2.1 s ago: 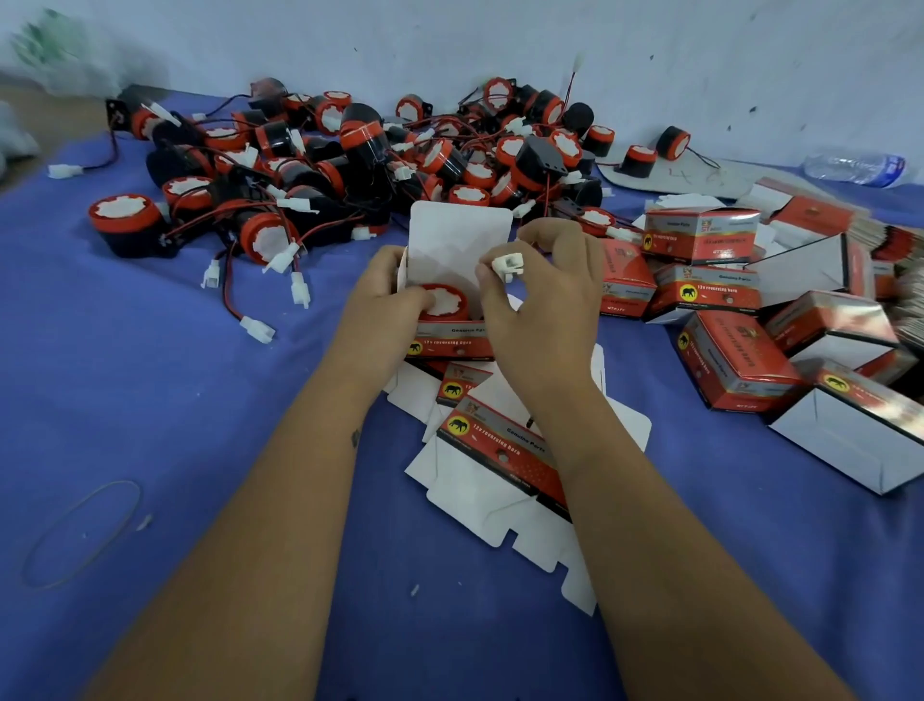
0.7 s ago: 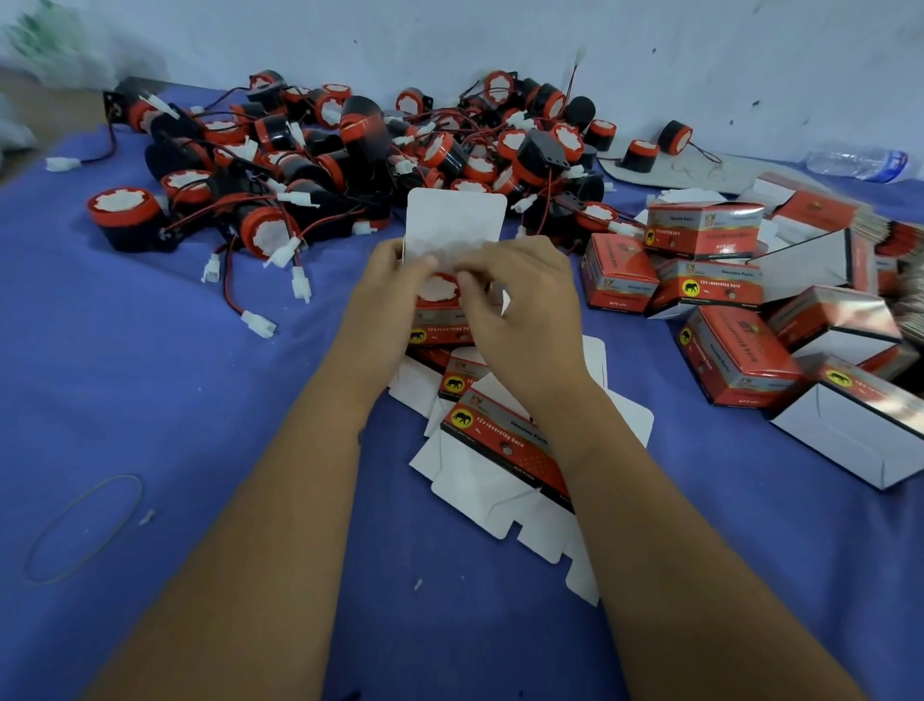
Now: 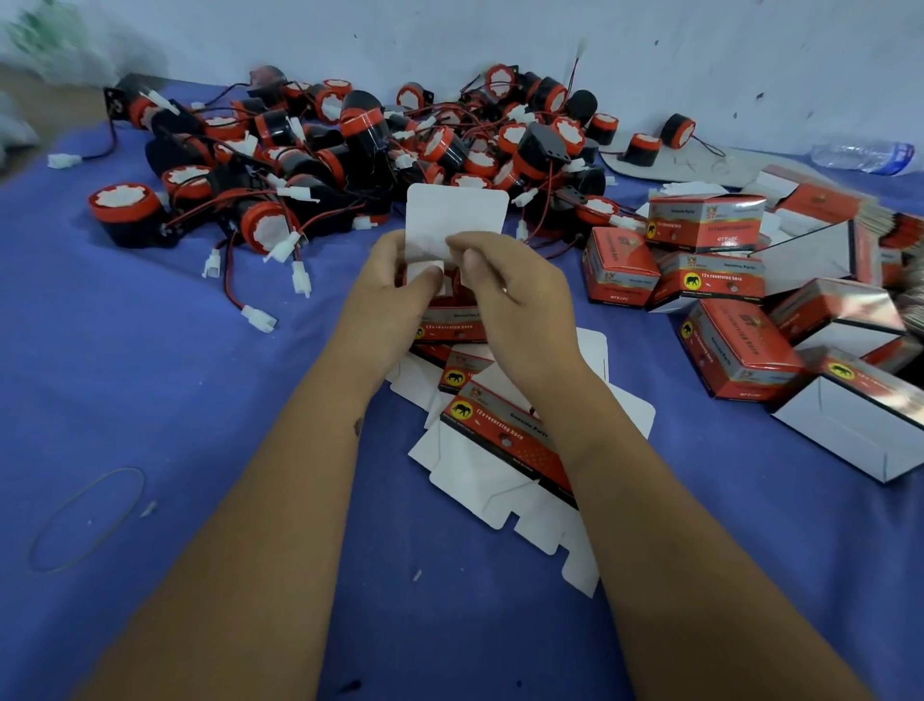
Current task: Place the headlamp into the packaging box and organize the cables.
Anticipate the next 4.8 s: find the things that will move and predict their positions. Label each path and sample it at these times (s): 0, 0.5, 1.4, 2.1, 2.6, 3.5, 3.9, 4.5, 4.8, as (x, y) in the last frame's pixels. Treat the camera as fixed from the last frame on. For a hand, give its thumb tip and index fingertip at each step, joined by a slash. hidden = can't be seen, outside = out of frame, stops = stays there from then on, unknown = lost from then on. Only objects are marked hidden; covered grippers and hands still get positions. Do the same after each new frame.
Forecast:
red packaging box: (449, 309) (453, 310) (443, 302) (452, 296) (458, 292) (462, 287) (459, 283) (466, 281) (471, 287)
left hand: (437, 266)/(439, 234) (437, 273)/(435, 261) (427, 300)/(429, 252) (444, 294)/(452, 251) (442, 290)/(455, 267) (435, 283)/(467, 249) (453, 292)/(463, 272) (445, 289)/(449, 254) (458, 306)/(473, 251)
right hand: (474, 257)/(454, 240) (488, 280)/(465, 259) (459, 297)/(454, 260) (475, 282)/(476, 272) (485, 290)/(475, 280) (493, 279)/(491, 280) (481, 302)/(481, 290) (476, 305)/(466, 277) (466, 309)/(486, 274)

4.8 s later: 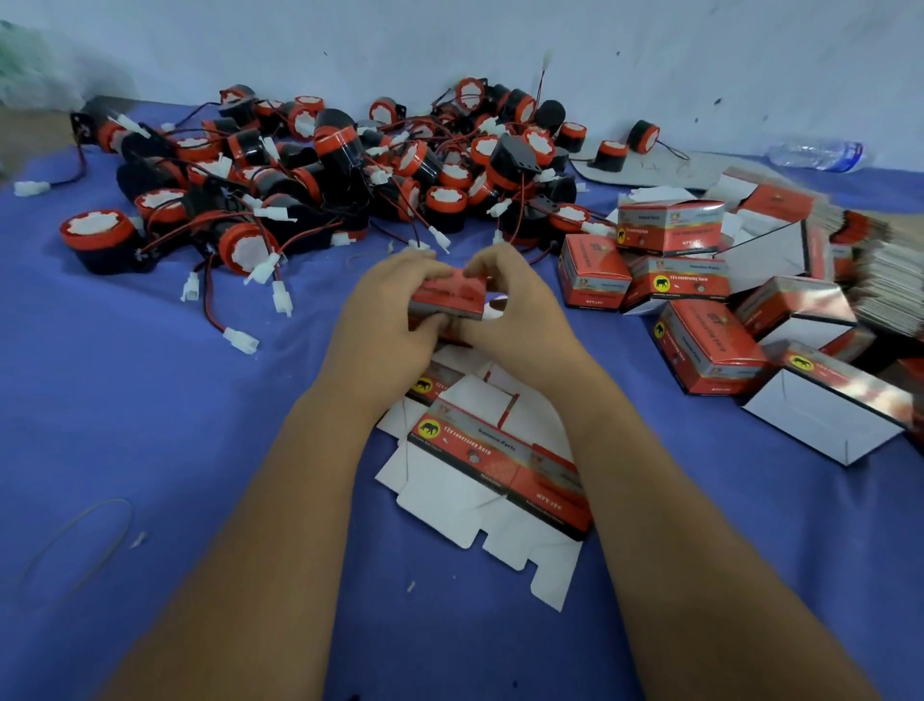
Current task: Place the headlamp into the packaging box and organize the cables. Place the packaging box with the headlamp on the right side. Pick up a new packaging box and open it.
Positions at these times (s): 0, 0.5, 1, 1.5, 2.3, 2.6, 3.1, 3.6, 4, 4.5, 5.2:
red packaging box: (450, 299) (655, 227) stops
red packaging box: (491, 460) (499, 447) (470, 380) (400, 300) (395, 288) (377, 276) (408, 246) (452, 259) (455, 261) (450, 276) (458, 290)
left hand: (439, 318)/(451, 264) (527, 408)/(512, 295) (449, 327)/(460, 296) (334, 250)/(322, 237) (348, 275)/(328, 219) (300, 245)/(294, 215) (365, 257)/(325, 146) (492, 317)/(429, 203) (461, 286)/(406, 205) (423, 251)/(421, 224) (427, 260)/(440, 208)
right hand: (447, 320)/(465, 285) (641, 248)/(677, 226) (538, 253)/(525, 251) (440, 328)/(449, 228) (464, 275)/(468, 279) (456, 291)/(447, 259) (476, 283)/(450, 276) (517, 266)/(502, 274) (461, 247)/(466, 224) (458, 260)/(459, 244) (485, 241)/(461, 235)

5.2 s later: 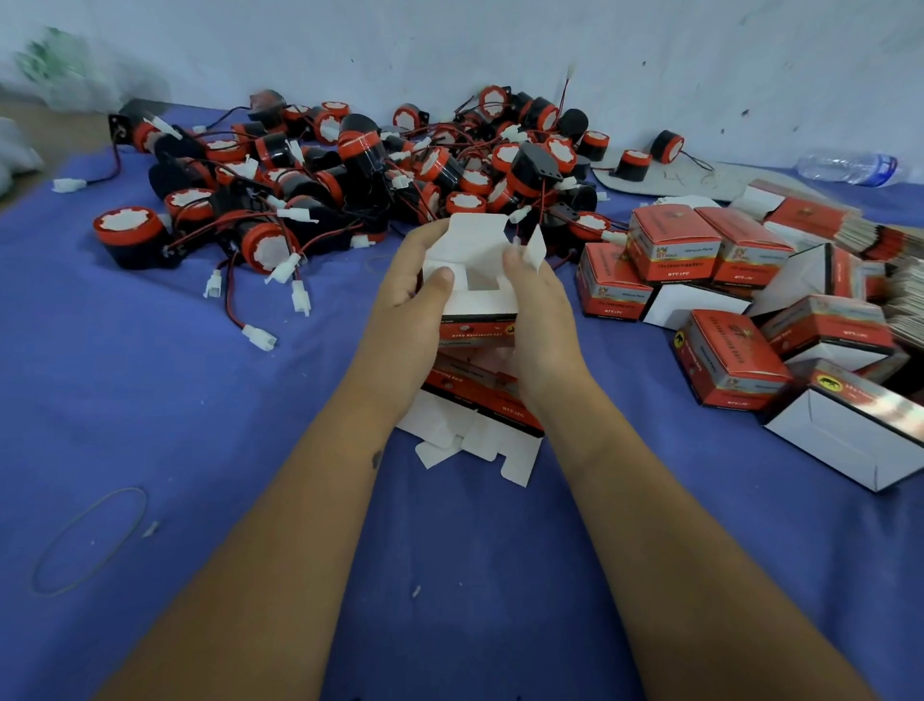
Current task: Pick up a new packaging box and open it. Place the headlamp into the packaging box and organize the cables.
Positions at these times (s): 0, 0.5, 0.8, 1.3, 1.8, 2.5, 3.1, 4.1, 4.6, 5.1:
red packaging box: (475, 293) (466, 297) (463, 298) (461, 301) (456, 287) (470, 290) (446, 313) (454, 335) stops
red and black headlamp with cable: (267, 246) (267, 246) (267, 246) (267, 246) (267, 246) (267, 246) (267, 246) (349, 249) (386, 272) (397, 266)
left hand: (444, 264)/(459, 212) (427, 255)/(457, 243) (450, 280)/(449, 251) (434, 278)/(456, 240) (400, 230)/(448, 231) (461, 316)/(419, 198) (233, 313)/(235, 288) (293, 290)/(309, 236) (418, 345)/(436, 327) (403, 287)/(407, 292)
right hand: (503, 247)/(480, 240) (482, 276)/(468, 249) (469, 291)/(462, 252) (472, 284)/(464, 262) (491, 258)/(473, 232) (470, 302)/(501, 236) (485, 304)/(488, 246) (397, 281)/(383, 248) (413, 220)/(440, 160) (432, 284)/(396, 212)

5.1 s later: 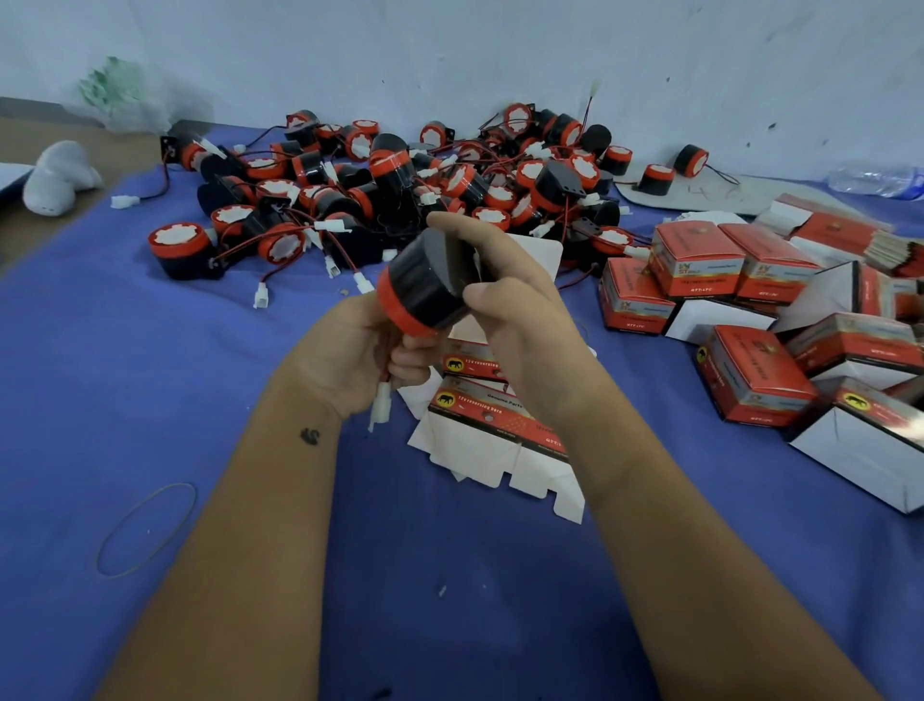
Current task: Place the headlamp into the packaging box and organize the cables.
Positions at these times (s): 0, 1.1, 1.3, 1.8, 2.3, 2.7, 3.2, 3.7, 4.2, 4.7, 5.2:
red packaging box: (476, 347) (476, 347) (476, 347) (502, 325) (498, 344) (482, 339) (480, 320) (493, 341) (486, 339) stops
red and black headlamp with cable: (429, 282) (445, 233) (479, 238) (588, 240) (500, 281) (506, 289) (467, 306) (483, 323) (476, 320) (472, 321) (466, 319)
left hand: (433, 301)/(436, 306) (459, 270)/(418, 155) (457, 269)/(455, 171) (521, 340)/(424, 218) (514, 357)/(485, 267) (509, 348)/(489, 291) (489, 329)/(460, 273) (493, 353)/(477, 292) (487, 349)/(464, 294) (492, 347)/(466, 294) (482, 340)/(475, 284)
right hand: (463, 300)/(430, 232) (425, 297)/(461, 191) (479, 281)/(496, 185) (588, 266)/(620, 196) (501, 302)/(527, 222) (498, 326)/(501, 257) (526, 283)/(514, 286) (512, 284)/(505, 279) (517, 306)/(520, 282) (511, 303)/(519, 325) (499, 313)/(501, 332)

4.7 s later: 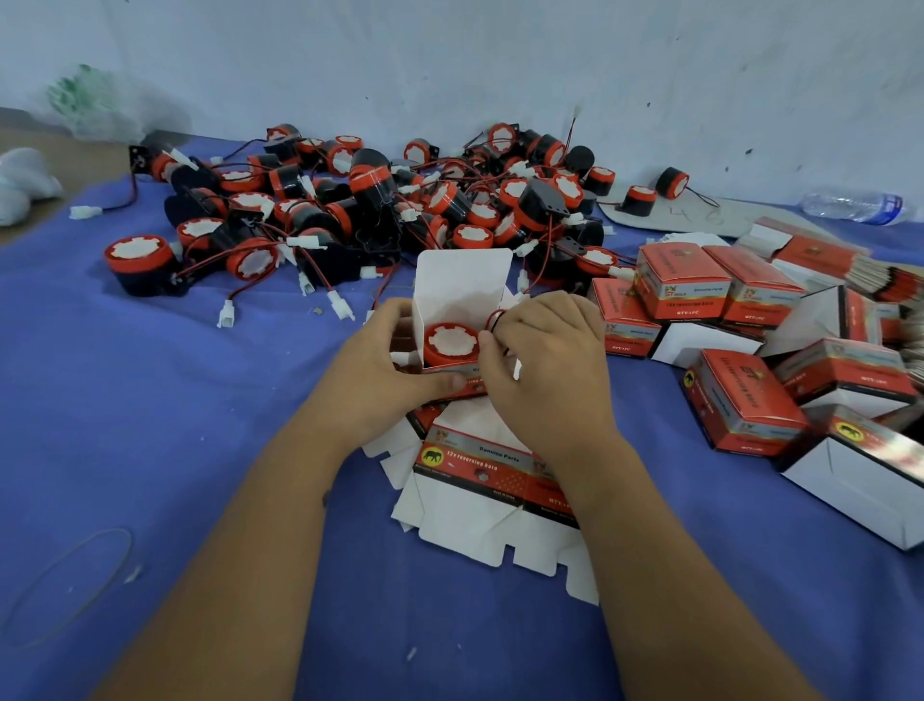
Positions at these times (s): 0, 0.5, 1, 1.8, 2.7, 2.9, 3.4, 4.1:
red packaging box: (462, 364) (460, 367) (458, 365) (452, 365) (448, 355) (448, 354) (445, 350) (461, 346)
left hand: (472, 372)/(445, 315) (462, 363)/(454, 305) (436, 324)/(436, 292) (434, 360)/(439, 323) (421, 340)/(434, 322) (430, 356)/(437, 315) (432, 352)/(429, 326) (432, 355)/(439, 334)
right hand: (492, 326)/(501, 348) (480, 336)/(481, 355) (492, 329)/(488, 302) (464, 359)/(470, 322) (482, 350)/(486, 336) (465, 373)/(489, 351) (454, 356)/(466, 343) (460, 374)/(458, 339)

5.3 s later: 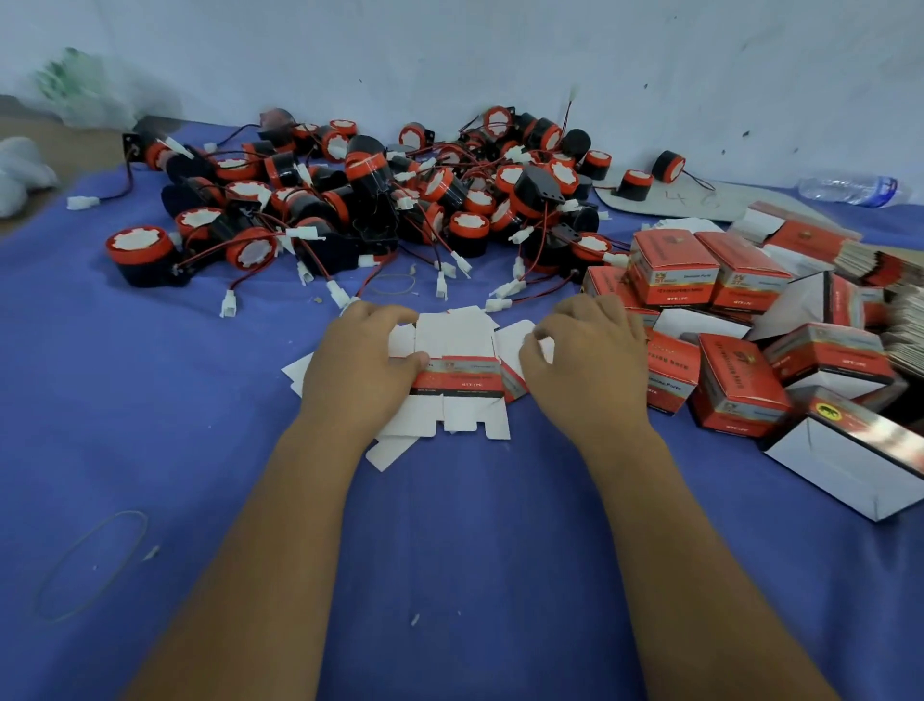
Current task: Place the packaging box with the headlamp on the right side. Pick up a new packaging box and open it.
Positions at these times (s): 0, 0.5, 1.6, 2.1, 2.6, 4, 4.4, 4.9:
red packaging box: (450, 376) (448, 319) (502, 314) (472, 308) (485, 334) (475, 340) (482, 342) (440, 282)
left hand: (423, 347)/(418, 311) (342, 273)/(364, 253) (498, 334)/(482, 260) (435, 272)/(445, 214) (456, 281)/(484, 253) (463, 301)/(468, 262) (485, 310)/(486, 264) (426, 275)/(438, 283)
right hand: (529, 335)/(539, 340) (479, 328)/(464, 339) (572, 289)/(539, 289) (480, 287)/(487, 263) (497, 320)/(501, 281) (482, 313)/(482, 288) (514, 302)/(482, 290) (483, 317)/(474, 289)

